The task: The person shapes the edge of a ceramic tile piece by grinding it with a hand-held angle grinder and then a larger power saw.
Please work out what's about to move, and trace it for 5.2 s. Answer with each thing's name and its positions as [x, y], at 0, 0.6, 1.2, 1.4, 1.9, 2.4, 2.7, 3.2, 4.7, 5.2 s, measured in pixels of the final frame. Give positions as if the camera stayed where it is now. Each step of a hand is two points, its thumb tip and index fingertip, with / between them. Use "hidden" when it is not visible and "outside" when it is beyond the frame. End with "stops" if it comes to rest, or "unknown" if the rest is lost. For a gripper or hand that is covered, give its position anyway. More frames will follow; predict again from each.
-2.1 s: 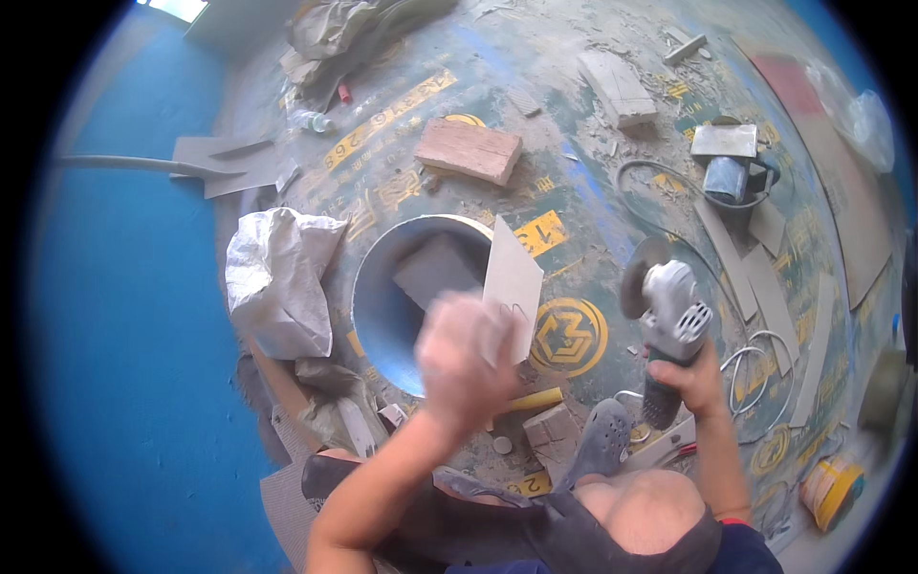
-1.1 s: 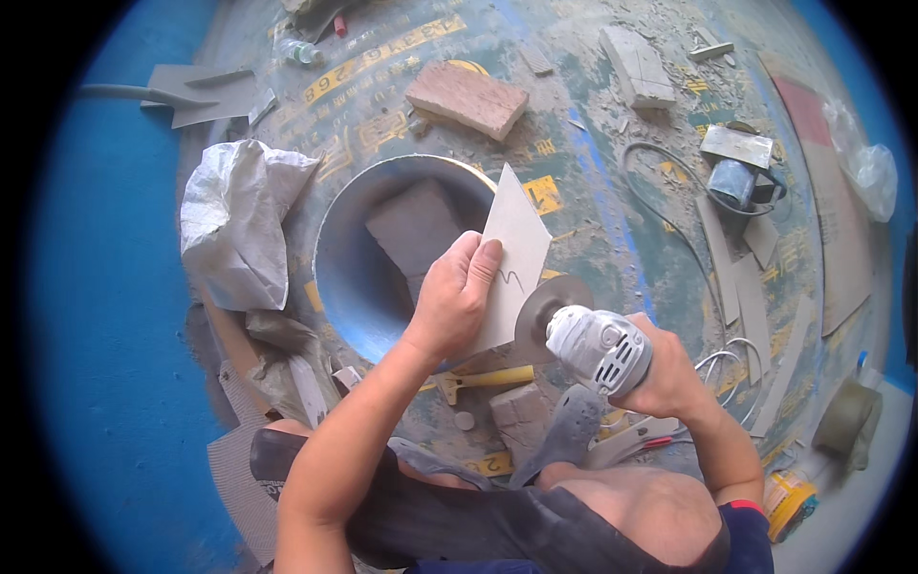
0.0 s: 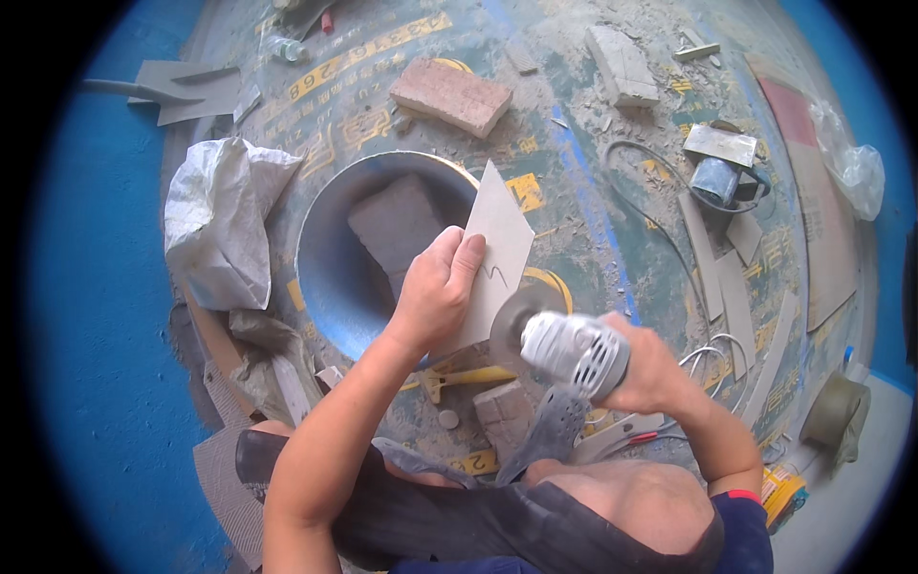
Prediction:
trapezoid tile marked 3: [495, 258] [493, 263] [497, 260] [494, 260] [503, 257] [506, 256] [502, 255] [504, 255] [502, 254] [511, 276]
angle grinder: [577, 353] [629, 317] [593, 318] [592, 319] [605, 313] [605, 322] [611, 319] [615, 322] [609, 316] [632, 309]
left hand: [481, 236]/[469, 264] [470, 233]/[482, 265] [473, 235]/[484, 273] [472, 238]/[491, 268] [479, 233]/[489, 269] [482, 232]/[497, 266] [479, 232]/[492, 266] [479, 234]/[492, 268] [482, 231]/[493, 266] [498, 248]/[476, 276]
right hand: [590, 388]/[593, 334] [624, 374]/[607, 318] [584, 379]/[579, 315] [589, 382]/[583, 314] [600, 381]/[589, 314] [597, 386]/[594, 321] [607, 386]/[595, 323] [606, 386]/[602, 321] [604, 384]/[596, 317] [622, 366]/[618, 314]

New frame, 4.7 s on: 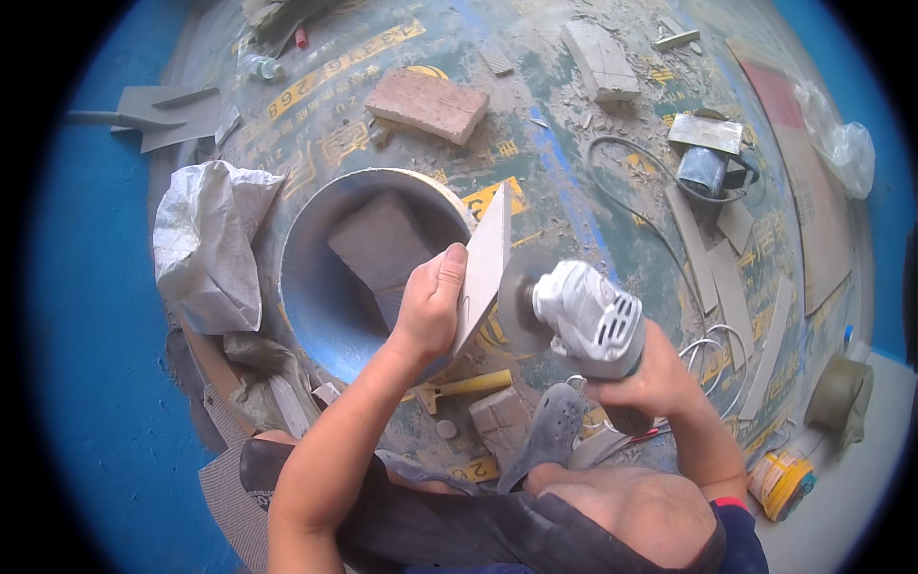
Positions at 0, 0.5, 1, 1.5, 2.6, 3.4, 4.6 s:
trapezoid tile marked 3: [482, 267] [491, 289] [487, 302] [492, 302] [489, 300] [457, 254] [467, 257]
angle grinder: [594, 323] [619, 313] [589, 373] [587, 370] [596, 343] [597, 371] [573, 358]
left hand: [459, 246]/[474, 279] [476, 263]/[457, 291] [483, 272]/[457, 289] [484, 274]/[461, 287] [481, 272]/[460, 290] [450, 228]/[457, 224] [454, 231]/[459, 226]
right hand: [593, 392]/[582, 324] [611, 372]/[605, 319] [585, 416]/[602, 360] [587, 411]/[603, 355] [590, 393]/[605, 332] [592, 419]/[600, 359] [579, 399]/[580, 342]

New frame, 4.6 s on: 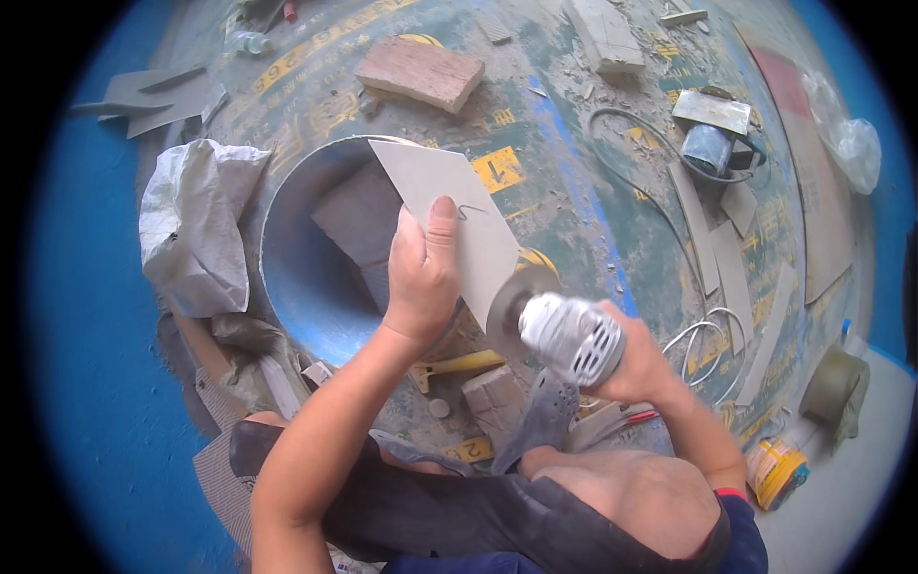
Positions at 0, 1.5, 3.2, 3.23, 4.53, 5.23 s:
angle grinder: [571, 337] [570, 302] [576, 319] [578, 321] [634, 331] [644, 329]
left hand: [445, 200]/[451, 194] [434, 198]/[450, 193] [414, 192]/[465, 202] [413, 192]/[465, 201] [464, 229]/[444, 215] [409, 280]/[399, 248]
right hand: [577, 380]/[579, 321] [555, 353]/[560, 299] [571, 375]/[559, 312] [574, 377]/[559, 313] [634, 353]/[609, 330] [647, 351]/[620, 333]

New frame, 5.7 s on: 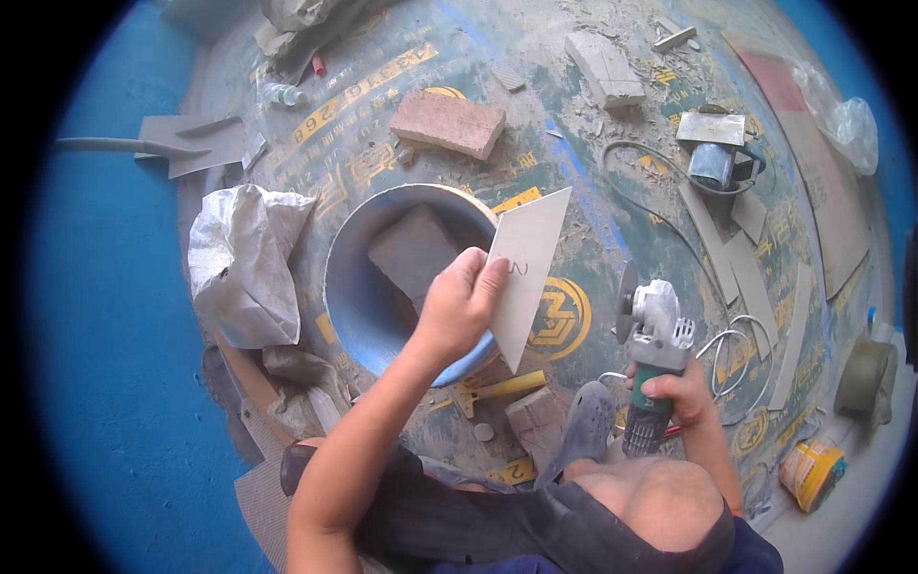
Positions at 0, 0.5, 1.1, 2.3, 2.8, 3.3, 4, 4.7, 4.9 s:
angle grinder: [656, 352] [604, 383] [607, 348] [618, 286] [604, 332] [622, 253] [602, 330] [604, 365] [586, 381]
left hand: [500, 258]/[496, 273] [498, 254]/[505, 263] [500, 253]/[508, 263] [498, 255]/[508, 260] [496, 255]/[507, 261] [495, 256]/[504, 262] [490, 255]/[507, 262] [476, 240]/[519, 270] [479, 239]/[521, 268]
right hand: [651, 388]/[639, 348] [605, 423]/[606, 365] [611, 392]/[609, 338] [621, 335]/[617, 285] [616, 374]/[606, 319] [622, 304]/[616, 259] [612, 377]/[601, 322] [603, 391]/[607, 338] [591, 402]/[595, 350]

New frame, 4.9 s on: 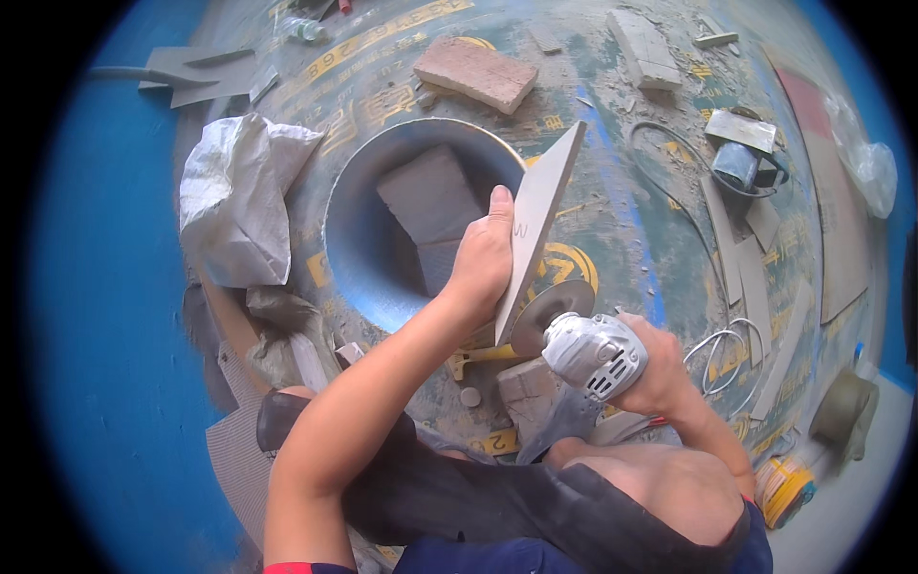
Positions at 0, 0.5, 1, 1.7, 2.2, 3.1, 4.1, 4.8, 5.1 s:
angle grinder: [594, 354] [586, 361] [592, 354] [594, 350] [594, 343] [604, 335] [625, 257] [637, 231] [637, 229]
right hand: [595, 377]/[608, 324] [588, 386]/[600, 333] [586, 389]/[599, 335] [590, 384]/[603, 327] [595, 375]/[610, 322] [598, 375]/[613, 321] [611, 316]/[632, 266] [628, 290]/[641, 236] [628, 287]/[641, 232]

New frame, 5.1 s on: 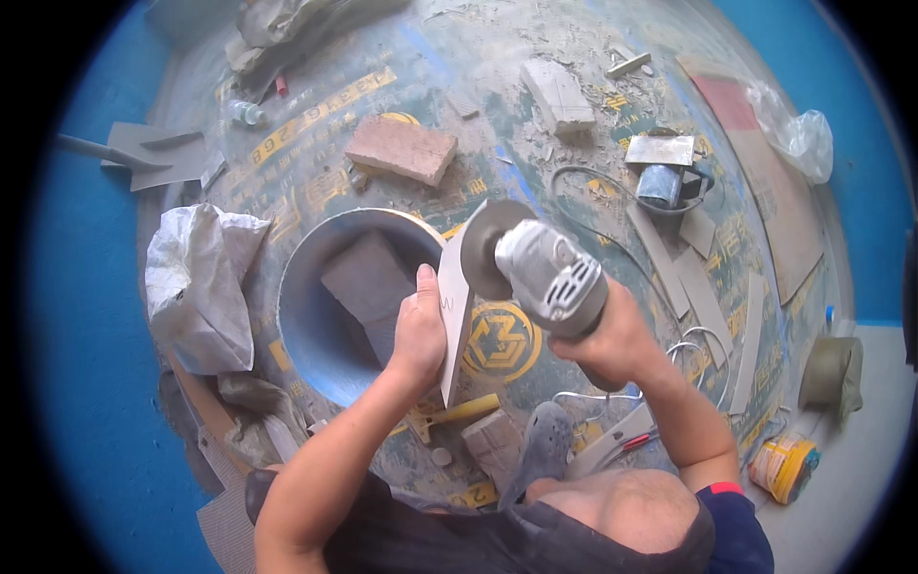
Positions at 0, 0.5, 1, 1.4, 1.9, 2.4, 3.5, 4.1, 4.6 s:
trapezoid tile marked 3: [453, 297] [452, 296] [454, 295] [452, 297] [457, 291] [463, 293] [351, 399] stops
angle grinder: [554, 277] [556, 271] [555, 285] [547, 314] [529, 362] [581, 265] [628, 355] [612, 347] [622, 348]
light grey cut tile piece: [281, 438] [281, 438] [281, 438] [281, 438] [281, 438] [281, 438] [281, 438] [287, 443] [257, 348]
left hand: [423, 267]/[469, 293] [421, 265]/[467, 295] [423, 266]/[469, 285] [421, 265]/[468, 291] [423, 267]/[469, 291] [427, 263]/[466, 308] [325, 405]/[327, 407] [290, 452]/[289, 453] [288, 394]/[274, 334]
right hand: [553, 332]/[560, 278] [555, 335]/[564, 278] [556, 344]/[565, 293] [554, 367]/[558, 316] [542, 401]/[543, 343] [581, 301]/[571, 270] [628, 366]/[616, 338] [617, 365]/[601, 339] [615, 371]/[605, 335]

